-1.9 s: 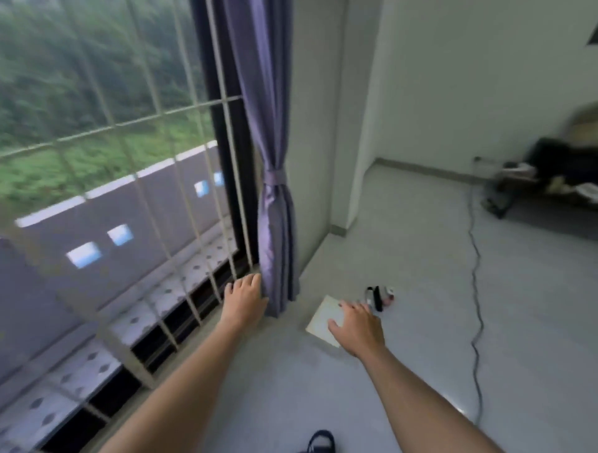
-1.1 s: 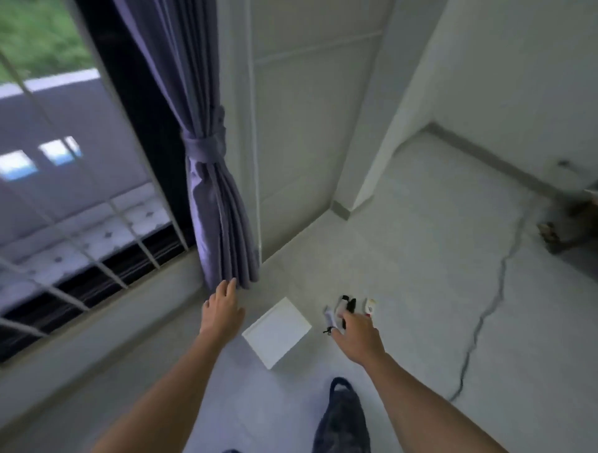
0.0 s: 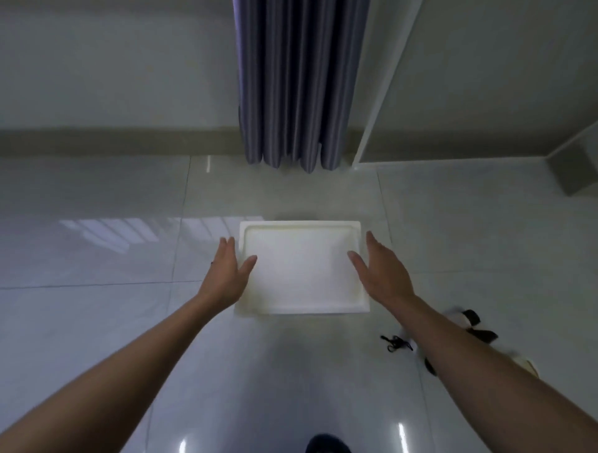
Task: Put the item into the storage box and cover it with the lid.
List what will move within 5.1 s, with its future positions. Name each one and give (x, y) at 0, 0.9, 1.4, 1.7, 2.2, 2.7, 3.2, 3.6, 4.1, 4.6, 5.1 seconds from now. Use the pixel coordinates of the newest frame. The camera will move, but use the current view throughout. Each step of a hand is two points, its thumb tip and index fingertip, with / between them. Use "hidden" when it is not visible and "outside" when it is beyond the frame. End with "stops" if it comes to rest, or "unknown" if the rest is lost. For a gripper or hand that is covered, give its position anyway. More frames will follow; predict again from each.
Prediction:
white rectangular lid: (302, 267) (275, 262) (127, 325) (142, 345) (204, 359) stops
white handheld fan with black cord: (406, 340) (406, 340) (406, 340) (406, 340) (406, 340) (406, 340) (422, 318) (444, 315) (324, 255) (305, 276) (314, 277)
beige tube with black cap: (458, 321) (458, 321) (458, 321) (458, 321) (458, 321) (458, 321) (435, 328) (441, 324) (384, 236) (323, 267) (334, 291)
left hand: (255, 254)/(229, 235) (205, 235)/(193, 210) (81, 321)/(53, 316) (107, 337)/(67, 335) (137, 275)/(109, 266) (443, 287)/(444, 266) (416, 326)/(411, 314) (450, 302)/(432, 314) (319, 241)/(331, 258) (312, 277)/(310, 280) (314, 283)/(318, 293)
right hand: (352, 251)/(372, 232) (332, 210)/(332, 190) (158, 261)/(175, 254) (183, 294)/(188, 294) (163, 287)/(159, 248) (473, 295)/(480, 281) (456, 326)/(444, 304) (450, 330)/(446, 311) (377, 247)/(384, 227) (329, 281)/(332, 254) (323, 277)/(333, 262)

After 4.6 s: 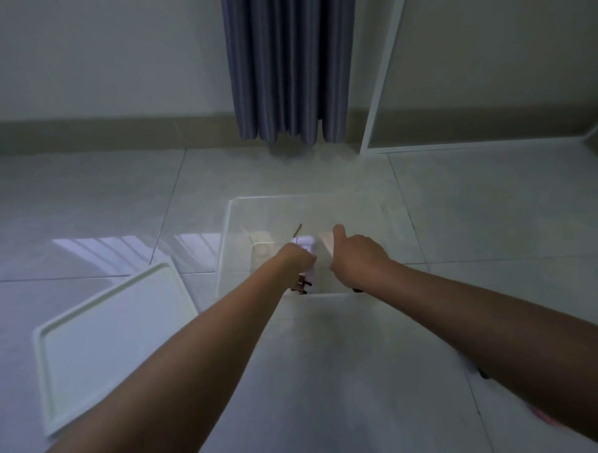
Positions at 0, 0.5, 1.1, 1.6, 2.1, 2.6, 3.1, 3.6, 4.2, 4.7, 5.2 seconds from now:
white handheld fan with black cord: (305, 254) (316, 258) (319, 262) stops
beige tube with black cap: (328, 246) (344, 281) (345, 269) stops
black rectangular case: (483, 373) (483, 373) (483, 373) (483, 373) (513, 329) (362, 180) (267, 251) (270, 253) (265, 263) stops
white bottle with red cap: outside outside outside outside outside (473, 214) (324, 232) (318, 247) (293, 264) (298, 266) (298, 266)
round pink jar: (544, 416) (544, 416) (544, 416) (544, 416) (544, 416) (544, 416) (544, 416) (544, 416) (544, 416) (544, 416) (524, 357)
left hand: (315, 259)/(312, 261) (317, 269)/(322, 277) (323, 236)/(316, 227) (532, 320)/(521, 285) (510, 355)/(483, 298) (370, 200)/(339, 177) (287, 250)/(255, 244) (278, 272)/(263, 234) (240, 214)/(223, 192) unknown
right hand: (336, 262)/(339, 230) (330, 262)/(342, 247) (338, 223)/(340, 217) (593, 346)/outside (579, 357)/outside (454, 179)/(462, 202) (325, 228)/(325, 228) (322, 243)/(324, 247) (294, 271)/(297, 255) (455, 253)/(468, 237) (511, 360)/(523, 356)

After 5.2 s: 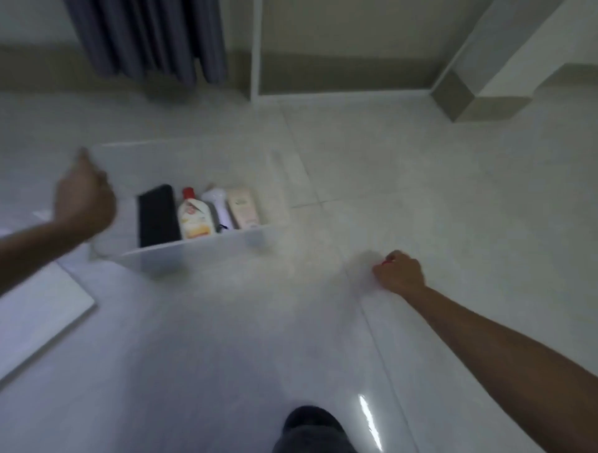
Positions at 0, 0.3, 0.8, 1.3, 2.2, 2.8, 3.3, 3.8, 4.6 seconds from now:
white rectangular lid: (33, 313) (33, 313) (33, 313) (33, 313) outside (188, 167) (202, 190) (200, 193) (227, 88)
clear plastic storage box: (187, 205) (187, 205) (187, 205) (187, 205) (187, 205) (187, 205) (187, 205) (199, 253) (225, 135)
round pink jar: (387, 262) (285, 148) (214, 191) (212, 192) (207, 194) hidden hidden hidden hidden
left hand: (105, 185)/(79, 157) (92, 173)/(71, 144) (91, 173)/(63, 139) (92, 154)/(72, 141) outside (50, 184)/(69, 177) (83, 196)/(75, 177) (138, 261)/(117, 195) (188, 119)/(170, 75)
right hand: (378, 266)/(386, 261) (267, 157)/(280, 129) (213, 196)/(214, 181) (202, 181)/(202, 158) outside/(17, 248) (255, 149)/(257, 141) (268, 175)/(273, 159) (228, 239)/(227, 198) (256, 117)/(258, 80)

